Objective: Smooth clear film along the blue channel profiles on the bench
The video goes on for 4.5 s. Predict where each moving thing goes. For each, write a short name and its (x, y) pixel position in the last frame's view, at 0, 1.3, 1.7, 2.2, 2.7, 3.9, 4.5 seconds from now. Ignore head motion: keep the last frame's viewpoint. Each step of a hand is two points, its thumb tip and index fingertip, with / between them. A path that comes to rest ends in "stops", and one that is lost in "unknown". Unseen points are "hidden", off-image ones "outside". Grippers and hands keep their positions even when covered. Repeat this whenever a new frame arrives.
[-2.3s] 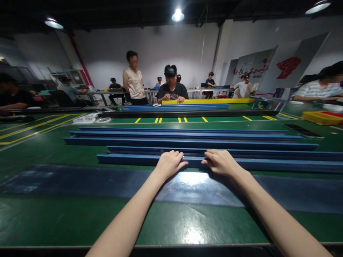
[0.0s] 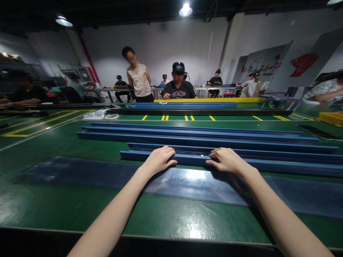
right hand: (207, 161)/(214, 165) (200, 162)/(203, 161) stops

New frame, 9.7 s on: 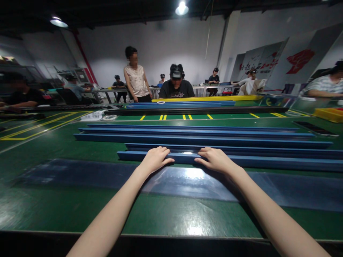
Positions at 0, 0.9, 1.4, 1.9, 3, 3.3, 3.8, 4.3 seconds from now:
blue channel profile: (240, 158) (240, 158) (239, 158) (232, 158) (223, 157) (221, 157) (216, 158) (218, 159)
left hand: (174, 160)/(168, 156) (174, 160)/(168, 156) (174, 160)/(168, 156) (176, 161)/(170, 158) (156, 161)/(154, 156) (151, 160)/(149, 156) (152, 160)/(148, 158) (153, 162)/(149, 158)
right hand: (195, 159)/(199, 160) (195, 159)/(200, 160) (196, 158)/(203, 162) (198, 159)/(207, 164) (170, 161)/(176, 161) (167, 160)/(173, 162) (169, 160)/(174, 163) (171, 161)/(176, 161)

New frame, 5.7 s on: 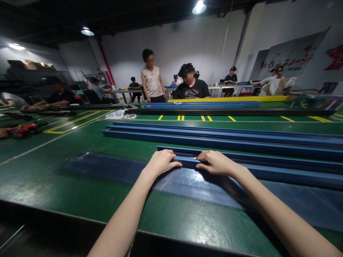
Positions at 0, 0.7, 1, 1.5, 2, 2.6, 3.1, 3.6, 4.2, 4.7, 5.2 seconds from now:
blue channel profile: (258, 168) (259, 168) (260, 168) (257, 167) (256, 166) (261, 168) (275, 168) (286, 170) (281, 165) stops
left hand: (182, 164)/(175, 162) (178, 164)/(172, 162) (177, 164)/(170, 161) (175, 164)/(169, 161) (175, 164)/(168, 162) (179, 164)/(174, 160) (202, 167)/(198, 161) (224, 169)/(218, 167) (203, 160)/(200, 160) (206, 162)/(205, 157) (232, 163)/(225, 160)
right hand: (197, 166)/(200, 169) (197, 166)/(197, 166) (196, 166)/(196, 165) (187, 165)/(188, 165) (186, 165)/(190, 166) (197, 166)/(200, 168) unknown

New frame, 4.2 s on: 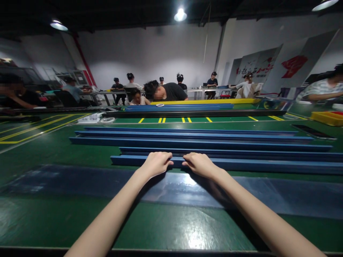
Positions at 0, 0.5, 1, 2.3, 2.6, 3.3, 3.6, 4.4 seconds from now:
blue channel profile: (235, 161) (235, 161) (235, 160) (213, 160) (211, 160) (197, 159) stops
left hand: (172, 162)/(170, 162) (175, 163)/(175, 159) (198, 163)/(193, 160) (184, 165)/(180, 161) (201, 163)/(194, 162) (173, 159)/(169, 159) (164, 157)/(160, 158) (179, 156)/(176, 156)
right hand: (184, 163)/(185, 165) (192, 163)/(193, 163) (208, 161)/(211, 164) (204, 161)/(206, 162) (218, 161)/(221, 163) (191, 159)/(194, 160) (195, 159)/(195, 158) (199, 159)/(204, 157)

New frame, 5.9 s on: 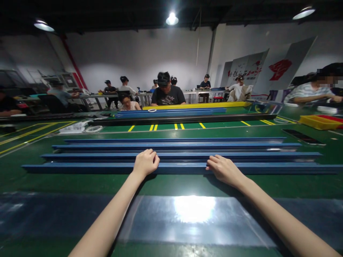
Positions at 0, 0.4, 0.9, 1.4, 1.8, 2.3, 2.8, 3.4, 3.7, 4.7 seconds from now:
blue channel profile: (179, 166) (178, 161) (180, 158) (182, 160) stops
blue channel profile: (185, 149) (185, 149) (185, 149) (185, 149) (185, 149) (185, 149) (185, 149) (185, 149) (185, 144) (185, 132)
left hand: (156, 155)/(154, 161) (156, 153)/(155, 158) (155, 153)/(153, 157) (157, 154)/(154, 160) (157, 154)/(154, 160) (160, 154)/(157, 161) (166, 143)/(165, 145) (169, 139)/(167, 144) (169, 137)/(166, 143) (167, 119)/(162, 124)
right hand: (208, 166)/(211, 169) (206, 161)/(208, 164) (203, 159)/(204, 161) (204, 161)/(205, 164) (206, 163)/(207, 165) (207, 161)/(209, 164) (199, 144)/(201, 146) (190, 136)/(194, 143) (188, 134)/(194, 142) (198, 120)/(201, 124)

